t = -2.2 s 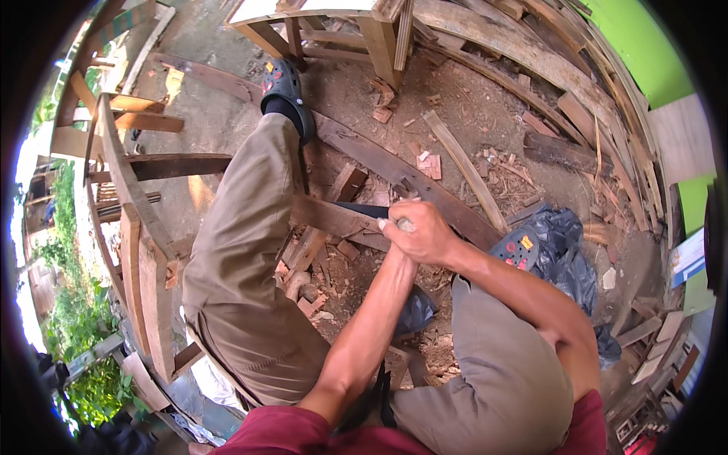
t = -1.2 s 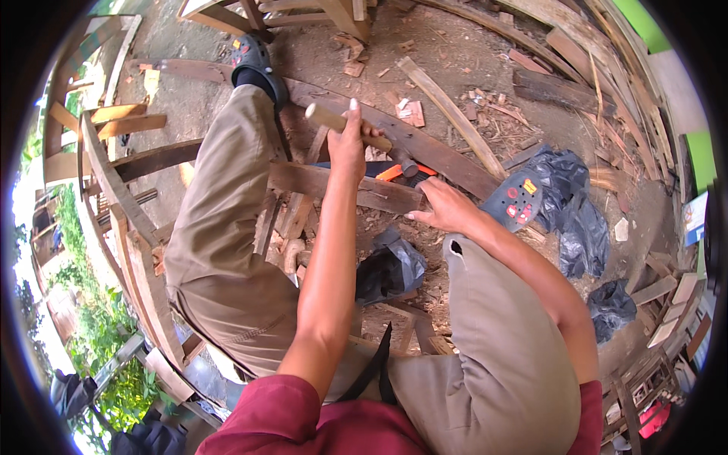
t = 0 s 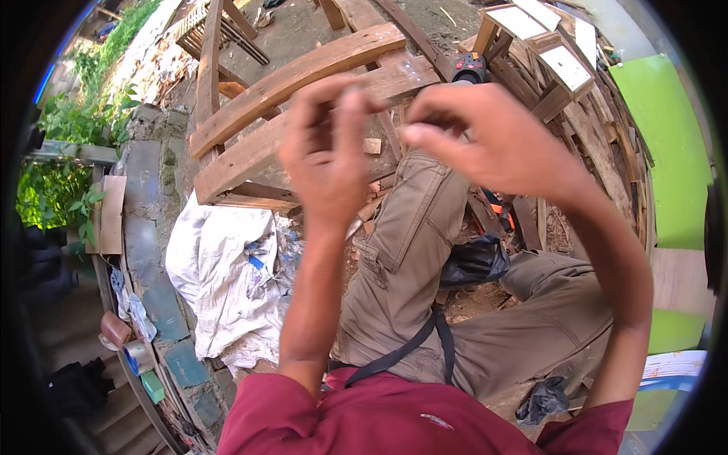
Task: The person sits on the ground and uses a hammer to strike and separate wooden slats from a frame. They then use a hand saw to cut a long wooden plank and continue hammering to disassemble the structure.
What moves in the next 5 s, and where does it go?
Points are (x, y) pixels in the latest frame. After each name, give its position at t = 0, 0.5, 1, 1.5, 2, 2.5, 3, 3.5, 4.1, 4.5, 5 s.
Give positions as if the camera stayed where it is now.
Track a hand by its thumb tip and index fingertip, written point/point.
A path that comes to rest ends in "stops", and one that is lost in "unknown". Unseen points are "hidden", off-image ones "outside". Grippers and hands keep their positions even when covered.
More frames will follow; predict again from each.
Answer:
wooden-handled claw hammer: (517, 188) (515, 189) (515, 189) (515, 189) (515, 189) (500, 185) (501, 171) (486, 166) (495, 169) (499, 170) hidden
small pale wood block: (372, 146) (372, 146) (365, 154) (353, 168) (588, 109) (526, 227) (515, 213) (510, 201) (512, 200) (522, 198) hidden
left hand: (355, 90)/(360, 82) (313, 199)/(315, 199) (379, 149)/(364, 144) (367, 179)/(346, 160) (549, 164)/(523, 130) (514, 183)/(507, 189) (497, 124)/(494, 147) (477, 120)/(481, 142) (491, 125)/(489, 144) (478, 128)/(492, 148) (482, 152)/(493, 149)
right hand: (415, 132)/(423, 130) (343, 134)/(352, 147) (361, 156)/(369, 156) (377, 150)/(389, 147) (586, 92)/(589, 96) (523, 221)/(529, 225) (514, 211)/(516, 213) (503, 205)/(508, 208) (505, 209)/(510, 210) (536, 184)/(538, 188) (486, 114)/(479, 129)

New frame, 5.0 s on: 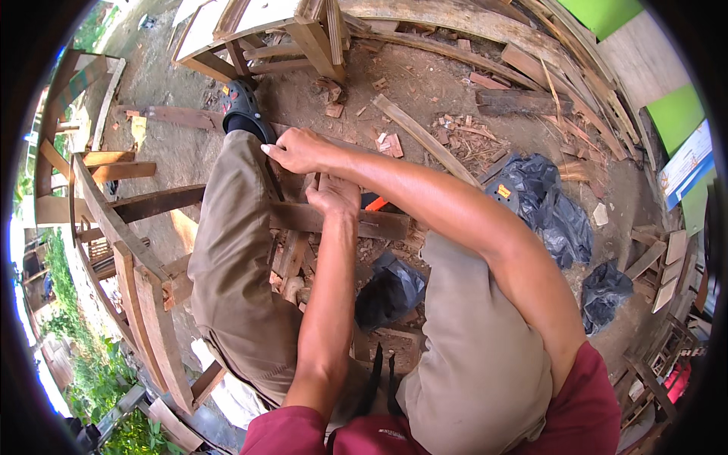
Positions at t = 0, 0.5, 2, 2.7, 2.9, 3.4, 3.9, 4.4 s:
wooden-handled claw hammer: hidden hidden (561, 353) (609, 337) (606, 346) (633, 354) (623, 322) (620, 360)
small pale wood block: hidden hidden (393, 214) (483, 219) stops
long dark reddish-brown plank: (318, 139) (318, 139) (318, 139) (318, 139) (318, 139) (350, 155) (351, 154) (336, 156)
left hand: (311, 175)/(324, 151) (308, 180)/(330, 163) (388, 182)/(362, 174) (438, 217)/(435, 207) (414, 187)/(401, 162) (410, 186)/(398, 152) (403, 190)/(404, 155) (408, 190)/(402, 158)
right hand: (262, 155)/(282, 164) (323, 180)/(344, 194) (623, 191)/(618, 258) (660, 219)/(635, 257) (658, 228)/(630, 266) (681, 226)/(651, 276) (658, 202)/(639, 260) (668, 229)/(637, 275)

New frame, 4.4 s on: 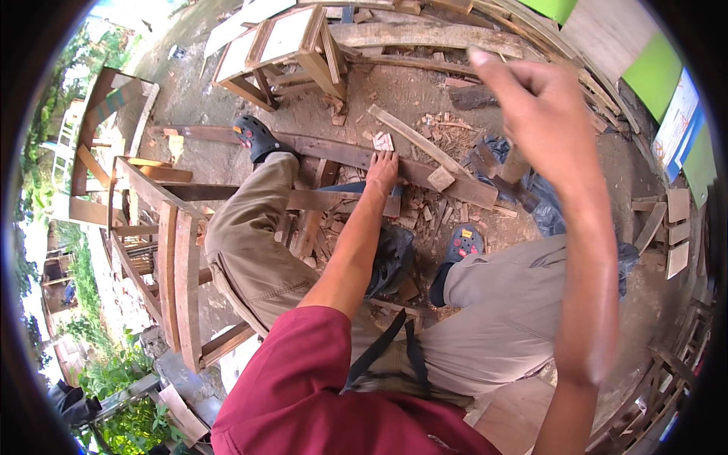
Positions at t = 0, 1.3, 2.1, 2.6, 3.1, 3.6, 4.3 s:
wooden-handled claw hammer: (514, 167) (503, 147) (516, 147) (505, 152) (467, 169) (441, 137) (447, 160)
left hand: (403, 180)/(395, 154) (391, 162)/(393, 147) (416, 181)/(410, 163) (358, 154)/(350, 163) (390, 156)/(372, 152) (449, 161)/(436, 134) (420, 162)/(402, 133)
right hand: (482, 61)/(511, 117) (464, 55)/(503, 108) (486, 47)/(501, 85) (468, 57)/(496, 105) (431, 102)/(456, 134) (451, 75)/(463, 107) (459, 176)/(468, 169)

